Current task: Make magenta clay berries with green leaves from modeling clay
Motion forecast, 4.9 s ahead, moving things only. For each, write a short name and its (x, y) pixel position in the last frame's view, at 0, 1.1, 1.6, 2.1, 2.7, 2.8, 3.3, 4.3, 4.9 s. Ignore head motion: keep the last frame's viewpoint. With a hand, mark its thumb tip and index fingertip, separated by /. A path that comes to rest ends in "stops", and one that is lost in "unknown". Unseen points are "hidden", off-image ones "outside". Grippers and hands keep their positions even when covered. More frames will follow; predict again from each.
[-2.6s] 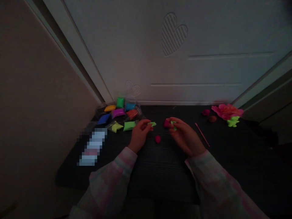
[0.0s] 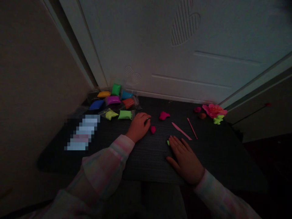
magenta clay berry: (153, 130) (154, 123) (149, 116) (147, 115) (148, 116) (148, 116) (149, 116) (150, 117) hidden
pink plastic clay knife: (181, 131) (181, 131) (181, 131) (181, 131) (181, 131) (181, 131) (181, 131) (173, 124) (175, 123)
small green clay roll: (168, 142) (167, 145) (163, 149) hidden hidden hidden hidden (167, 142) (167, 142)
left hand: (149, 120)/(152, 118) (155, 128)/(156, 121) (151, 120)/(148, 109) (151, 119)/(145, 110) (151, 119)/(146, 112) (151, 119)/(146, 111) (151, 119)/(146, 111) (153, 122)/(150, 112) (162, 139)/(165, 131)
right hand: (166, 159)/(165, 142) (166, 127)/(164, 124) (159, 129)/(158, 128) (155, 132)/(154, 131) (155, 131)/(154, 129) (156, 130)/(155, 128) (157, 129)/(157, 128) (174, 123)/(174, 122) (175, 126)/(175, 127)

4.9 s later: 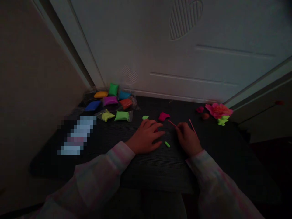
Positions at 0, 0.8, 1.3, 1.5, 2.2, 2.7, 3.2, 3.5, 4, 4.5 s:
pink plastic clay knife: (174, 125) (174, 132) (171, 134) (171, 134) (172, 137) (170, 136) (170, 136) (171, 133) (171, 132) hidden
small green clay roll: (167, 144) (162, 136) stops
left hand: (161, 142)/(165, 134) (164, 137)/(162, 136) (164, 138)/(162, 136) (164, 138)/(162, 137) (159, 136)/(165, 135) (163, 138)/(163, 135) (164, 139)/(163, 136) (163, 137)/(164, 135) stops
right hand: (176, 128)/(175, 129) (173, 141)/(170, 139) (173, 143)/(169, 142) (173, 143)/(170, 143) (171, 144)/(168, 142) (171, 143)/(169, 143) (172, 142)/(170, 141) (173, 141)/(171, 138) (174, 137)/(172, 137) (164, 140)/(162, 131)

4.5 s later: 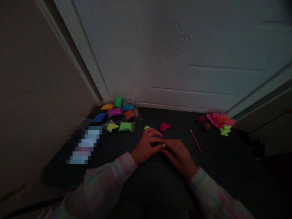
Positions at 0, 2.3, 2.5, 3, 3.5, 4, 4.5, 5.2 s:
small green clay roll: (164, 145) hidden hidden hidden (165, 118) (142, 105) (167, 88) (167, 89)
left hand: (164, 146)/(165, 144) (146, 69)/(174, 64) (144, 84)/(179, 78) (160, 81)/(175, 78) (151, 102)/(170, 98) (124, 84)/(146, 76) (160, 88)/(161, 86) (161, 87)/(160, 84)
right hand: (165, 150)/(163, 141) (183, 97)/(171, 71) unknown

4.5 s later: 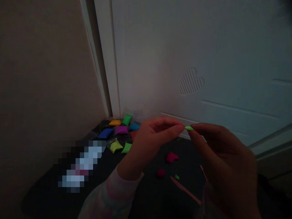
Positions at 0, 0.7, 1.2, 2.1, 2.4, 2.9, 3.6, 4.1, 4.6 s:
small green clay roll: (188, 128) (189, 129) (189, 140) (168, 196) (168, 198) (164, 208) hidden hidden (165, 206)
left hand: (184, 130)/(185, 127) (183, 126)/(183, 123) (186, 142)/(187, 136) (166, 198)/(169, 194) (167, 197)/(168, 196) (157, 170)/(158, 174) stops
right hand: (190, 135)/(189, 129) (188, 136)/(187, 130) (189, 143)/(191, 136) (168, 200)/(167, 193) (167, 198)/(166, 196) (168, 217)/(167, 209) outside/(165, 206) outside/(162, 208) outside/(163, 206)

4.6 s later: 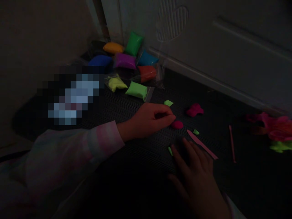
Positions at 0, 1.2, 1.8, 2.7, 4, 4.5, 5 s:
pink plastic clay knife: (202, 144) (194, 147) (181, 152) (181, 152) (179, 153) (178, 152) (190, 148)
small green clay roll: (170, 151) (175, 147) (172, 145) stops
left hand: (176, 119)/(172, 124) (175, 149)/(173, 147) (174, 149)/(169, 146) (173, 143)/(171, 143) (169, 142)/(169, 144) (170, 137)/(169, 139) (171, 136)/(170, 136)
right hand: (170, 172)/(169, 150) (196, 154)/(195, 147) (182, 163)/(175, 154) (182, 165)/(176, 154) (180, 163)/(173, 153) (180, 160)/(172, 155) (189, 157)/(184, 149)

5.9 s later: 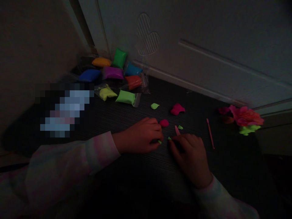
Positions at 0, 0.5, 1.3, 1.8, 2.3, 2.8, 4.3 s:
left hand: (160, 143)/(161, 142) (156, 125)/(158, 130) (155, 122)/(159, 125) stops
right hand: (171, 143)/(171, 141) (159, 157)/(158, 140) (155, 165)/(153, 145) (154, 169)/(151, 147) (155, 164)/(153, 144) (155, 164)/(155, 142) (153, 157)/(154, 139)

